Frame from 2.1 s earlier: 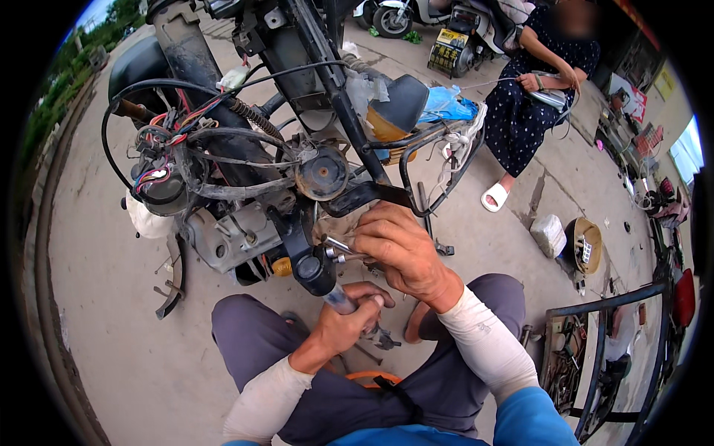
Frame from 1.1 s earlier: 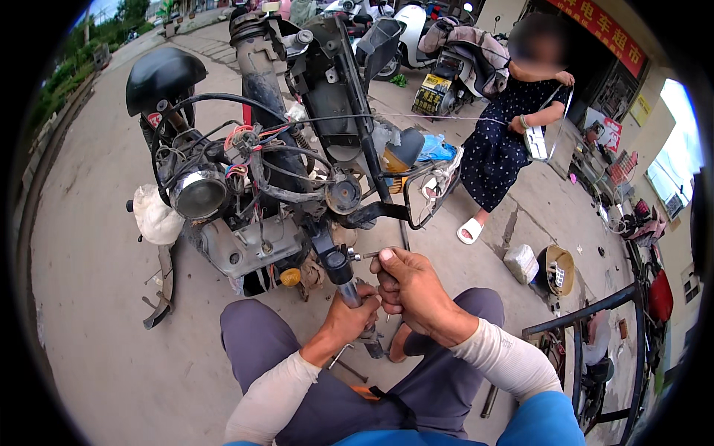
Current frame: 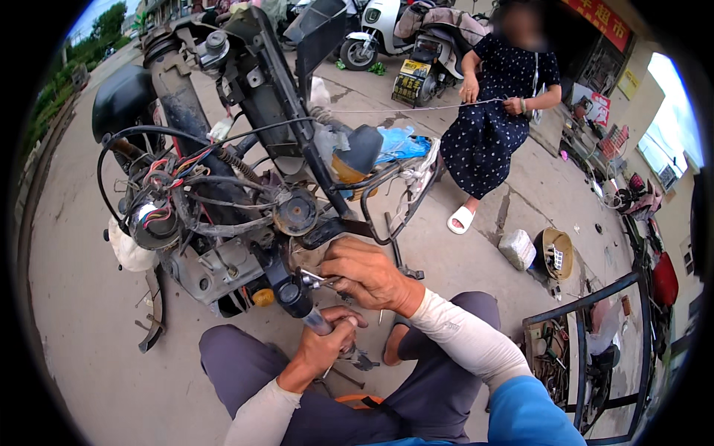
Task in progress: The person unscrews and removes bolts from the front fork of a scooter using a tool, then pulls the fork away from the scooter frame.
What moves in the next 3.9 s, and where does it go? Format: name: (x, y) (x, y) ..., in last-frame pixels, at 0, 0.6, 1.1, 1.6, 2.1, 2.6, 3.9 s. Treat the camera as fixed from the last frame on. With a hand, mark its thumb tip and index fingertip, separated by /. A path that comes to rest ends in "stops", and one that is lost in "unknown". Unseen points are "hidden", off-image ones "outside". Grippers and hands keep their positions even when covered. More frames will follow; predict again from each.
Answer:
metal hex key and socket wrench: (324, 279) (313, 292) (307, 296) (322, 285) (323, 286) (322, 279) (328, 282)
left hand: (353, 320)/(363, 326) (345, 313)/(344, 321) (333, 318)/(341, 320) (346, 323)/(354, 326) (349, 322)/(360, 328) (350, 315)/(358, 318) (351, 320)/(359, 324)
right hand: (333, 288)/(327, 270) (320, 267)/(313, 289) (327, 276)/(320, 296) (333, 284)/(324, 278) (330, 285)/(322, 268) (328, 265)/(328, 292) (334, 282)/(325, 276)

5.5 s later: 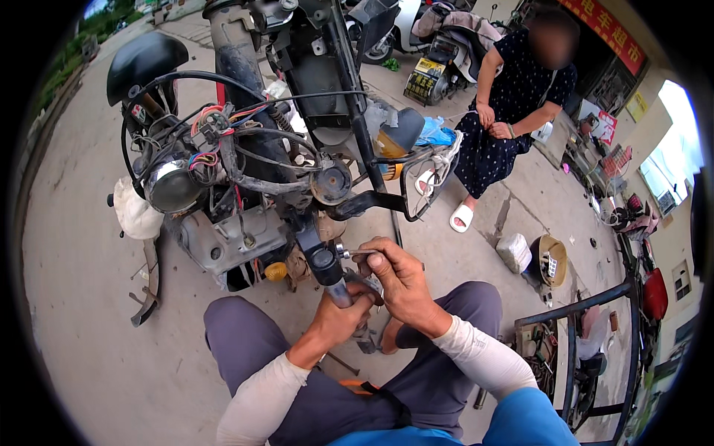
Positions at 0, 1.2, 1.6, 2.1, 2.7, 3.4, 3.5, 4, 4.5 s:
metal hex key and socket wrench: (361, 254) (360, 263) (355, 264) (354, 257) (346, 255) (352, 265) (352, 265) (366, 261) (357, 256)
right hand: (372, 257)/(360, 256) (370, 239)/(358, 262) (380, 238)/(367, 256) (364, 255)/(357, 248) (356, 265)/(349, 246) (363, 245)/(350, 264) (369, 242)/(356, 264) (379, 250)/(371, 247) (365, 255)/(361, 248)

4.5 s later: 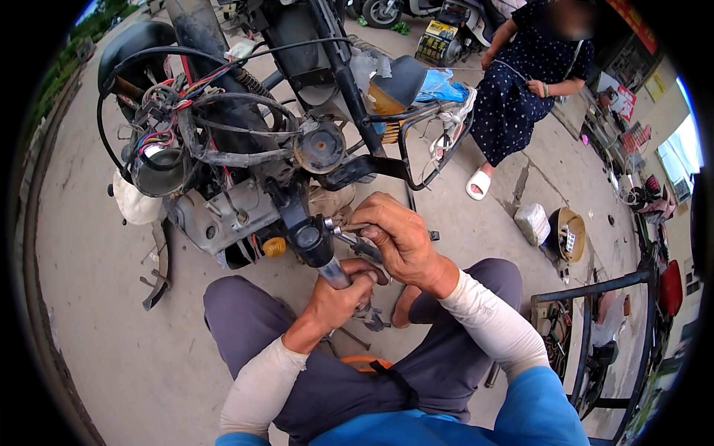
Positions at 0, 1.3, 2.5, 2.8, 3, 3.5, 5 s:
left hand: (374, 276)/(382, 282) (363, 271)/(369, 278) (361, 280)/(369, 284) (371, 281)/(377, 284) (373, 282)/(379, 285) (375, 279)/(383, 286) (375, 275)/(381, 279)
right hand: (363, 231)/(357, 222) (379, 211)/(364, 228) (380, 221)/(366, 218) (366, 239)/(359, 230) (357, 241)/(352, 231) (359, 228)/(350, 226) (365, 230)/(356, 227)

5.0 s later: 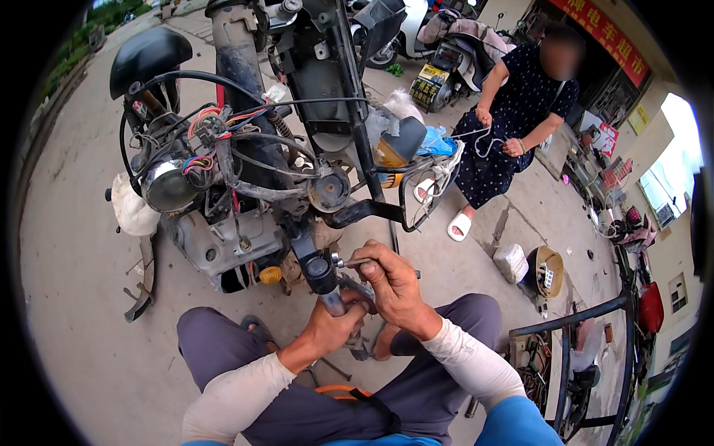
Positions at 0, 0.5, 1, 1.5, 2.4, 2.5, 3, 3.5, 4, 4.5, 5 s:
metal hex key and socket wrench: (356, 265) (363, 263) (349, 266) (342, 263) (352, 259) (353, 263) (362, 261) (353, 266) (353, 267) (336, 256) (334, 266)
right hand: (362, 262)/(354, 259) (366, 260)/(359, 257) (358, 268)/(349, 256) (349, 264)/(345, 255) (369, 256)/(360, 278) (370, 256)/(359, 279) (381, 255)/(363, 264) (361, 268)/(353, 260) (359, 264)/(350, 248) (352, 270)/(344, 254) (344, 250)/(338, 271)

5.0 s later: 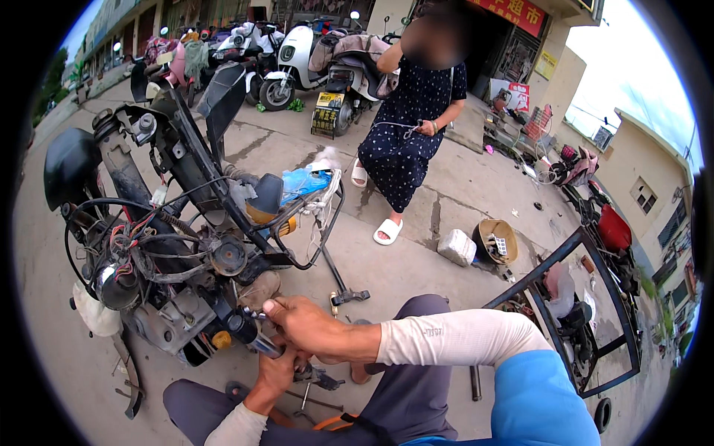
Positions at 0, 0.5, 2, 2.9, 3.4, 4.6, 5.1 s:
left hand: (299, 337)/(304, 350) (309, 340)/(317, 341) (308, 345)/(318, 349) (302, 337)/(304, 347) (299, 343)/(300, 352) (305, 348)/(309, 350) (305, 349)/(314, 351)
right hand: (264, 302)/(269, 321) (282, 299)/(281, 321) (271, 318)/(270, 302) (274, 303)/(270, 317) (271, 304)/(266, 323) (280, 318)/(272, 308) (280, 319)/(269, 306)

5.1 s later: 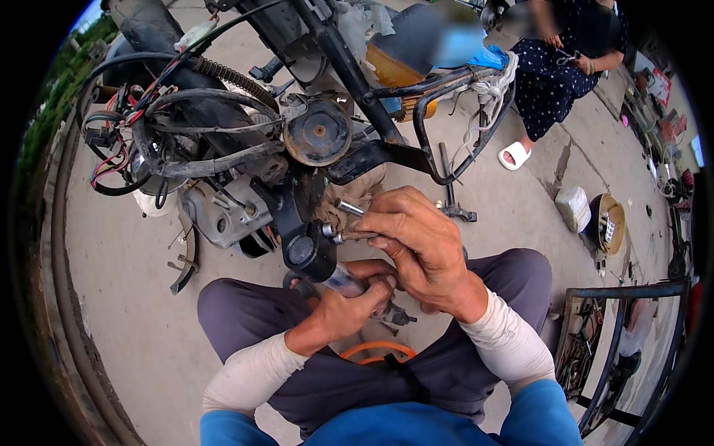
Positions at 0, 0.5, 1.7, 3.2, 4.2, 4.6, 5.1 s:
metal hex key and socket wrench: (357, 226) (351, 223) (352, 233) (361, 230) (392, 210) (400, 211) (362, 222)
left hand: (391, 282)/(400, 287) (390, 280)/(401, 288) (385, 267)/(391, 275) (392, 265)/(398, 276) (415, 265)/(416, 271) (417, 274)/(418, 281) (392, 282)/(401, 289)
right hand: (375, 241)/(364, 222) (365, 247)/(357, 219) (372, 220)/(362, 236) (364, 227)/(369, 222) (405, 184)/(404, 205) (411, 193)/(408, 206) (378, 243)/(374, 228)

